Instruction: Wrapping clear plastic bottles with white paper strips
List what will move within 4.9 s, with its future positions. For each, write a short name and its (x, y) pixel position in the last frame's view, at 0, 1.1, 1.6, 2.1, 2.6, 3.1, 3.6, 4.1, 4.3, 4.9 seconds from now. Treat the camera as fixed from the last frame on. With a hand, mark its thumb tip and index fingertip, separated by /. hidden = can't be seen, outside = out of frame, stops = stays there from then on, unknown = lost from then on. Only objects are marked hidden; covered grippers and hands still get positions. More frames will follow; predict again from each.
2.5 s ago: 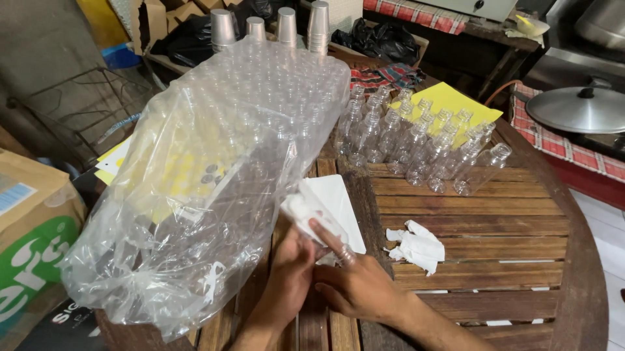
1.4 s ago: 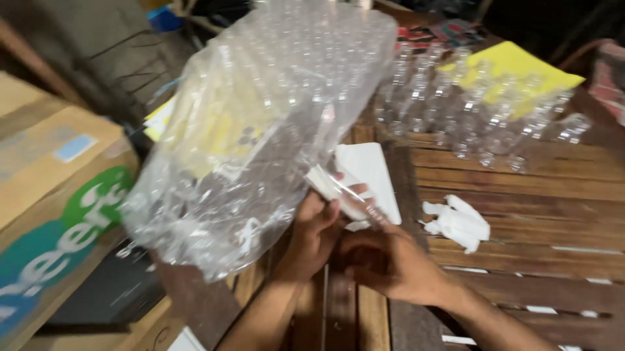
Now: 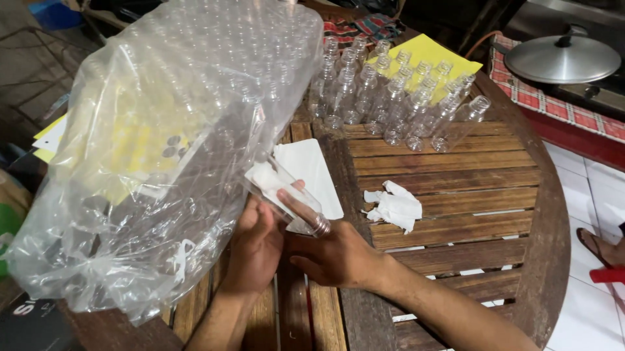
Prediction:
left hand: (265, 211)/(285, 184) (277, 216)/(286, 178) (286, 218)/(284, 182) (286, 215)/(279, 174) (285, 218)/(286, 180) (285, 217)/(281, 175) (279, 216)/(282, 179) stops

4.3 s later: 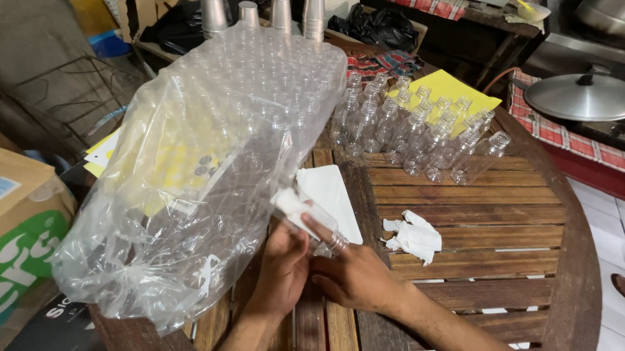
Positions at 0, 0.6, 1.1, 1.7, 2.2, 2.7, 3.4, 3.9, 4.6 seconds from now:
clear plastic bottle: (308, 219) (306, 215) (295, 215) (300, 215) (306, 214) (311, 212) (311, 209) (310, 212) (309, 219)
left hand: (306, 236)/(313, 206) (304, 234)/(313, 206) (305, 230)/(307, 205) (305, 229)/(302, 201) (312, 234)/(312, 203) (328, 245)/(323, 206) (327, 249)/(325, 214) (329, 248)/(336, 221) (323, 249)/(329, 213)
right hand: (318, 278)/(312, 276) (320, 276)/(313, 270) (322, 274)/(307, 264) (320, 275)/(305, 260) (325, 272)/(306, 259) (317, 274)/(315, 262) (322, 268)/(313, 257) (326, 269)/(310, 243) (322, 272)/(308, 250)

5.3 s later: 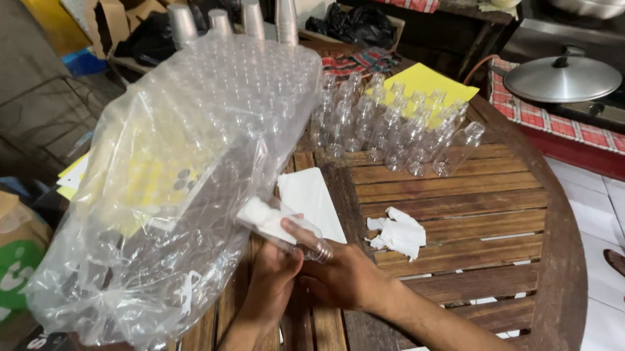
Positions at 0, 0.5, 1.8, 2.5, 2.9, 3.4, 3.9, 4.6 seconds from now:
left hand: (298, 253)/(306, 219) (298, 254)/(305, 221) (292, 249)/(295, 210) (294, 249)/(301, 220) (295, 247)/(299, 219) (281, 242)/(291, 207) (284, 248)/(289, 215) (282, 240)/(287, 208)
right hand: (307, 272)/(290, 264) (301, 277)/(289, 264) (306, 280)/(296, 274) (302, 280)/(299, 273) (303, 281)/(289, 263) (303, 285)/(292, 277) (304, 286)/(297, 279) (304, 288)/(297, 283)

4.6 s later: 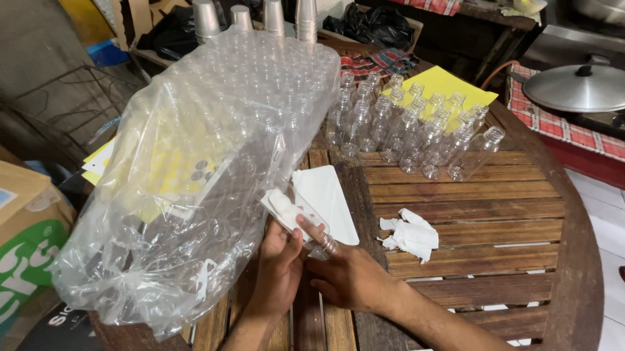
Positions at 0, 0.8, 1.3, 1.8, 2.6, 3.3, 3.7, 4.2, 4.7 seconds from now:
clear plastic bottle: (297, 219) (296, 218) (299, 216) (299, 221) (298, 221) (303, 215) (290, 237) (284, 244) (279, 245)
folded white tissue strip: (283, 209) (283, 208) (285, 208) (283, 211) (282, 211) (287, 205) (270, 230) (264, 236) (260, 240)
left hand: (298, 232)/(302, 201) (297, 232)/(303, 206) (293, 231)/(305, 204) (298, 236)/(307, 213) (298, 234)/(307, 213) (306, 228)/(304, 212) (274, 298)/(277, 272) outside outside
right hand: (316, 281)/(309, 276) (315, 282)/(308, 274) (316, 281)/(309, 276) (317, 280)/(302, 263) (319, 280)/(300, 261) (320, 287)/(331, 270) (296, 296)/(280, 268) (289, 307)/(276, 278) (286, 309)/(274, 278)

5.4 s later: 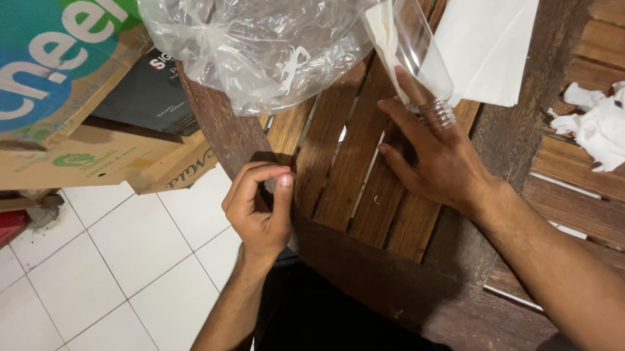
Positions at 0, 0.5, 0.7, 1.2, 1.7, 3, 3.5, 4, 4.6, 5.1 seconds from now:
clear plastic bottle: (408, 59) (407, 63) (394, 81) (481, 34) (440, 46) (433, 45) (434, 46) (437, 44) (431, 48) (431, 45)
folded white tissue strip: (385, 39) (383, 44) (362, 64) outside (408, 15) (397, 18) stops
left hand: (283, 173)/(286, 174) (292, 169)/(291, 163) (362, 122)/(343, 67) (471, 47)/outside (430, 60)/(429, 12) (422, 68)/(420, 21) stops
right hand: (381, 147)/(379, 104) (380, 147)/(376, 108) (398, 141)/(376, 121) (422, 134)/(424, 98) (404, 148)/(410, 132) (408, 146)/(412, 122) (410, 148)/(414, 121) (411, 144)/(413, 119) (412, 141)/(415, 127) (409, 140)/(410, 121)

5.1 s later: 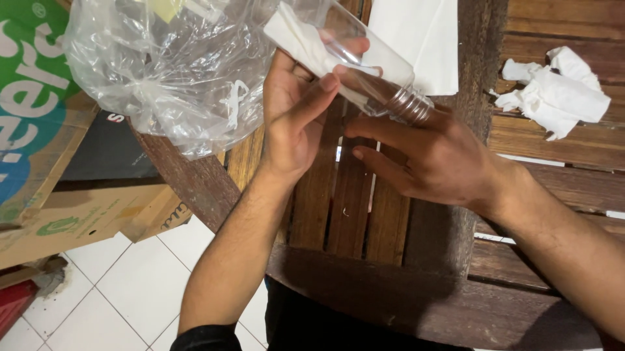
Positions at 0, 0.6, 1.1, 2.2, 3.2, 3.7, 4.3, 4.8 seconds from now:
clear plastic bottle: (344, 59) (342, 66) (338, 65) (341, 67) stops
folded white tissue strip: (305, 43) (304, 46) (300, 48) (302, 49) (299, 53) stops
left hand: (337, 83)/(328, 38) (328, 89)/(332, 38) (325, 85)/(328, 40) (328, 88)/(330, 38) stops
right hand: (352, 151)/(345, 134) (365, 134)/(347, 120) (361, 143)/(350, 128) (357, 141)/(348, 134) (355, 147)/(346, 137) (354, 149)/(346, 138) stops

